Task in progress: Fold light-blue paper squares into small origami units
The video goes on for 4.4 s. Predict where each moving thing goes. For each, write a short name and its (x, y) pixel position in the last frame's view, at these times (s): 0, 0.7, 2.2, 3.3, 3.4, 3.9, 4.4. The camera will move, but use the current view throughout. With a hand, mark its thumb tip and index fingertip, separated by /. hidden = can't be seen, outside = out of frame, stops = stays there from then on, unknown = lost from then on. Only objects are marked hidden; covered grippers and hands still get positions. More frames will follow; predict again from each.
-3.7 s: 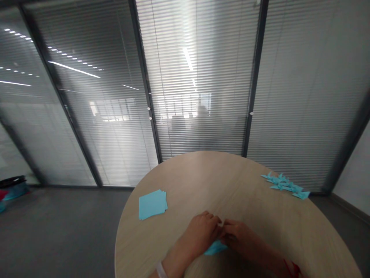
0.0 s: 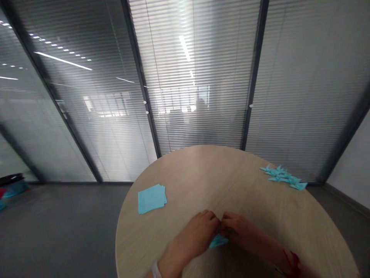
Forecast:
light-blue folded origami paper: (218, 241) (219, 225) (219, 208) (214, 211) (213, 210) (220, 210) (219, 209)
right hand: (222, 229)/(218, 239) (223, 218)/(223, 227) (223, 213)/(223, 219) (219, 229)/(217, 228) (219, 228)/(217, 228) (221, 210)/(225, 211) (221, 210)/(224, 213)

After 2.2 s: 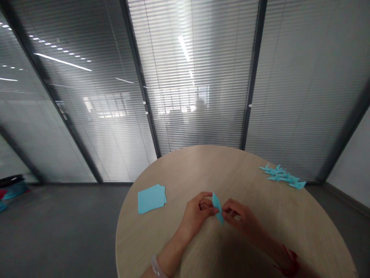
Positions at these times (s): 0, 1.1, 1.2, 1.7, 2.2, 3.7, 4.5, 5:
light-blue folded origami paper: (218, 208) (213, 210) (212, 210) (219, 210) (218, 208) (221, 208) (223, 205) (225, 204)
left hand: (219, 212)/(216, 199) (218, 207)/(214, 210) (218, 207)/(214, 210) (220, 206)/(220, 208) (221, 214)/(221, 209) (220, 211)/(228, 214) (221, 212)/(221, 210) (221, 214)/(224, 209)
right hand: (222, 212)/(222, 218) (218, 228)/(216, 227) (218, 227)/(216, 227) (220, 209)/(224, 210) (220, 209)/(223, 212) (218, 212)/(222, 216) (223, 209)/(225, 210) (223, 208)/(226, 207)

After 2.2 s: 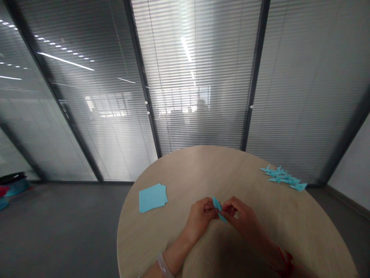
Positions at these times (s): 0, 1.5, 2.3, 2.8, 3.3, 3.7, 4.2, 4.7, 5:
light-blue folded origami paper: (219, 208) (222, 208) (224, 205) (226, 205) (227, 203) (227, 204) (225, 205) stops
left hand: (221, 214)/(221, 209) (221, 212)/(228, 215) (221, 212)/(221, 210) (221, 214)/(225, 209) (221, 213)/(224, 209) (219, 208)/(222, 208) (219, 209)/(221, 206) (222, 212)/(223, 212) (221, 212)/(222, 218)

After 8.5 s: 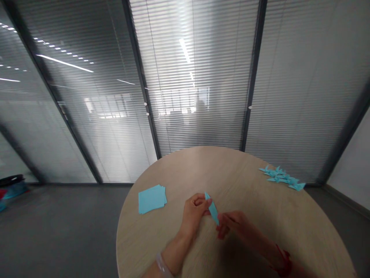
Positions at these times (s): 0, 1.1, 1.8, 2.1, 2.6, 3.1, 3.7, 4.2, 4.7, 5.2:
light-blue folded origami paper: (213, 210) (220, 222) (219, 212) (218, 211) (222, 210) (217, 207) (219, 208) (216, 209) (218, 204) (218, 206)
left hand: (214, 199)/(212, 201) (220, 210)/(215, 212) (223, 211)/(214, 205) (222, 214)/(217, 208) (224, 211)/(220, 210) (216, 203)/(216, 205) (216, 205)/(218, 206) (215, 206)/(215, 201) (221, 207)/(225, 209) (216, 201)/(221, 209)
right hand: (218, 214)/(218, 228) (219, 216)/(218, 223) (222, 205)/(223, 212) (221, 207)/(222, 212) (221, 208)/(224, 211) (219, 209)/(221, 214) (219, 208)/(221, 220) (218, 212)/(220, 221) (220, 208)/(217, 215) (218, 210)/(222, 220)

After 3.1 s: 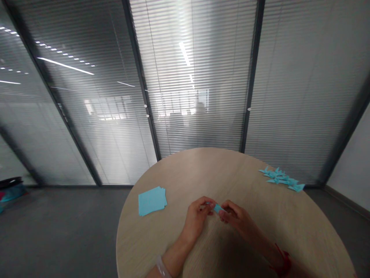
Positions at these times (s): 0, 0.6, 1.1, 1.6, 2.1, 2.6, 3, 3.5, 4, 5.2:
left hand: (216, 204)/(216, 207) (216, 207)/(218, 208) (215, 207)/(215, 202) (221, 208)/(225, 210) (216, 203)/(221, 211) (215, 202)/(218, 214) (216, 203)/(221, 210) (221, 209)/(220, 198) (221, 212)/(221, 203) (221, 208)/(221, 207)
right hand: (219, 210)/(221, 215) (219, 210)/(221, 222) (218, 213)/(221, 222) (219, 209)/(217, 217) (218, 211)/(222, 222) (218, 211)/(221, 215) (220, 210)/(219, 217) (224, 207)/(227, 220) (224, 205)/(222, 205) (223, 211)/(225, 214)

